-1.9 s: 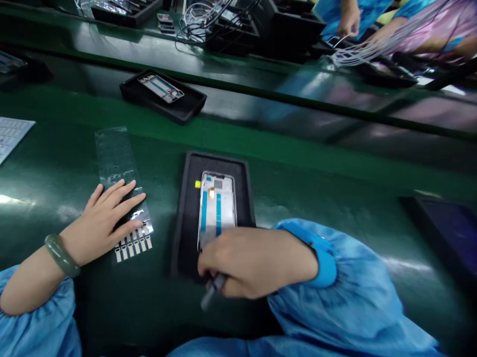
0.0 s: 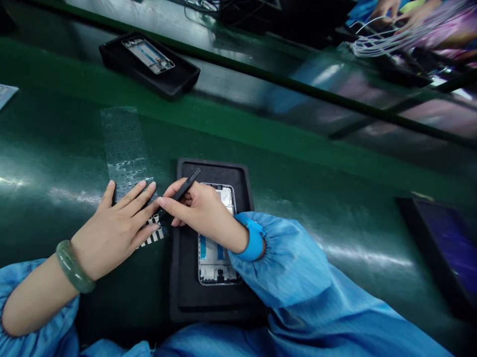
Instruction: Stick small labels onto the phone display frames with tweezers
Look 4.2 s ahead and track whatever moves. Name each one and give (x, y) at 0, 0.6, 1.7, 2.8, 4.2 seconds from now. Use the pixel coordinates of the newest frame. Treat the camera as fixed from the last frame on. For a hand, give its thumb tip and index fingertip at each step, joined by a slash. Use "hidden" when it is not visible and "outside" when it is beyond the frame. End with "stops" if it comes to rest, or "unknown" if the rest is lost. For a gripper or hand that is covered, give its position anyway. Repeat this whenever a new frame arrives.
black tweezers: (182, 190) (196, 185) (256, 190) (239, 197) (235, 198)
small white label: hidden (163, 214) (205, 200) (199, 198) (198, 199)
left hand: (156, 225)/(163, 200) (161, 232)/(166, 199) (169, 241)/(188, 217) (182, 228)/(191, 210) (180, 228)/(191, 210)
right hand: (159, 203)/(164, 201) (175, 185)/(178, 188) (233, 185)/(231, 185) (213, 194)/(214, 191) (212, 195)/(210, 193)

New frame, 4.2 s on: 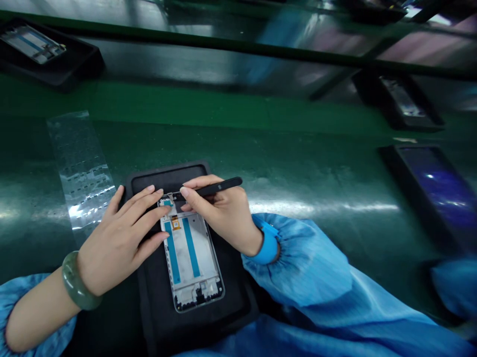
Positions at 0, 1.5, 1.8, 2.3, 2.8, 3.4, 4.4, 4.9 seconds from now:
black tweezers: (209, 189) (206, 179) (203, 182) (204, 189) (203, 188) (202, 188) (192, 185) (206, 175)
left hand: (162, 231)/(171, 210) (168, 228)/(175, 201) (169, 227)/(175, 201) unknown
right hand: (184, 191)/(184, 189) (182, 183)/(184, 181) (182, 187)/(182, 185) (183, 189)/(180, 188) (181, 190)/(178, 189) (179, 191)/(176, 189) (172, 189)/(171, 189) (183, 182)/(183, 182)

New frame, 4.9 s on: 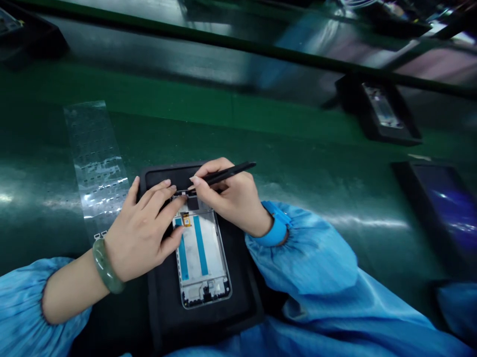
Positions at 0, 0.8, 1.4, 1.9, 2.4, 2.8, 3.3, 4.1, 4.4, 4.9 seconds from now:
black tweezers: (221, 176) (214, 176) (222, 178) (224, 177) (211, 183) (215, 179) (220, 178) (298, 113) (321, 105) (342, 122)
black tray with phone display frame: (201, 248) (201, 248) (201, 248) (201, 248) (201, 248) (201, 248) (201, 248) (232, 106) (231, 59) (231, 59)
black tray with phone display frame: (379, 108) (379, 108) (379, 108) (379, 108) (379, 108) (379, 108) (379, 108) (379, 108) (379, 108) (374, 97)
left hand: (181, 224)/(187, 198) (182, 224)/(187, 197) (182, 225)/(187, 197) (182, 224)/(186, 198) (182, 225)/(185, 197) (181, 225)/(187, 197) (180, 223)/(185, 198) (134, 212)/(142, 188) (126, 200)/(132, 183) (108, 186)/(112, 174)
right hand: (196, 180)/(196, 180) (192, 180)/(193, 182) (196, 182)/(195, 182) (198, 180)/(197, 179) (191, 185)/(188, 185) (192, 183)/(192, 183) (200, 176)/(196, 177) (280, 120)/(280, 125) (309, 110)/(310, 117) (331, 125)/(340, 120)

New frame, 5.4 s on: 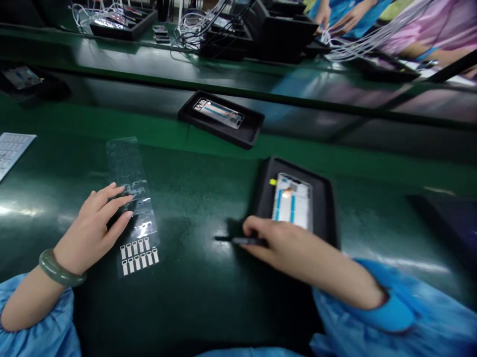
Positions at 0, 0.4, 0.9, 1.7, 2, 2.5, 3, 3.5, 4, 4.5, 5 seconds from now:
black tweezers: (240, 240) (228, 226) (202, 197) (172, 221) (170, 222) (167, 219) (193, 195) (209, 200) (203, 206) stops
black tray with phone display frame: (293, 206) (208, 258) (197, 268) stops
small white label: hidden hidden hidden hidden hidden hidden (160, 221) (174, 216) stops
left hand: (128, 215)/(132, 199) (133, 223)/(138, 205) (141, 260)/(145, 214) (149, 263)/(153, 233) (146, 257)/(154, 237) (145, 256)/(152, 234) (143, 257)/(148, 223) (164, 246)/(170, 232) (164, 244)/(169, 234) (164, 243)/(170, 233) (165, 241)/(175, 228)
right hand: (253, 242)/(250, 238) outside (167, 206)/(171, 204) (147, 236)/(156, 231) (146, 237)/(155, 233) (145, 235)/(152, 230) (175, 200)/(181, 203) (186, 206)/(192, 204) (180, 211)/(186, 210) (181, 212)/(185, 210) (181, 215)/(184, 213)

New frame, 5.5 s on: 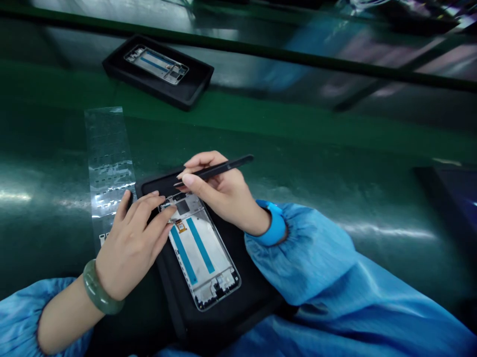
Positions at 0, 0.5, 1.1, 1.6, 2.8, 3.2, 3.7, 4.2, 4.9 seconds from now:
black tweezers: (214, 170) (204, 180) (202, 186) (199, 191) (199, 190) (201, 192) (201, 193) (196, 192) (195, 176)
right hand: (184, 180)/(186, 170) (181, 191)/(177, 179) (182, 193)/(176, 186) (182, 195)/(173, 190) (179, 196)/(174, 191) (181, 197)/(174, 193) (181, 197)/(175, 194) (177, 196)/(173, 194) (179, 185)/(178, 185)

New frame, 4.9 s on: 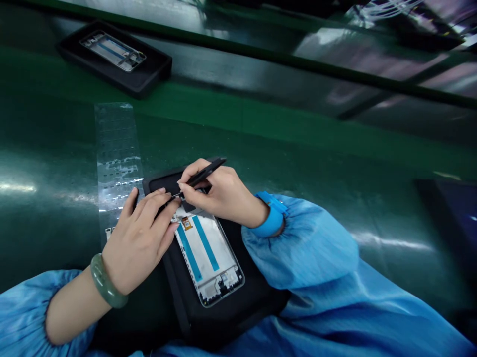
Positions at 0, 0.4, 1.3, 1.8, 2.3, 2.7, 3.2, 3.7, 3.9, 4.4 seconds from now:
black tweezers: (201, 176) (200, 185) (208, 174) (195, 194) (197, 189) (240, 149) (224, 158) (312, 113) (308, 110) (215, 158)
black tray with phone display frame: (205, 247) (205, 247) (205, 247) (205, 247) (205, 247) (205, 247) (211, 244) (247, 106) (257, 85) (258, 80)
left hand: (173, 222)/(180, 202) (172, 222)/(180, 202) (173, 222)/(180, 203) (173, 222)/(179, 205) (172, 222)/(181, 204) (170, 223)/(182, 204) (166, 226)/(182, 208) (131, 238)/(135, 194) (133, 242)/(139, 195) (145, 234)/(154, 198)
right hand: (184, 184)/(184, 184) (184, 190)/(180, 191) (187, 185)/(187, 185) (182, 193)/(178, 195) (180, 193)/(177, 193) (211, 154)/(204, 161) (215, 165)/(214, 158) (294, 121)/(303, 129) (300, 110)/(303, 118) (191, 162)/(192, 162)

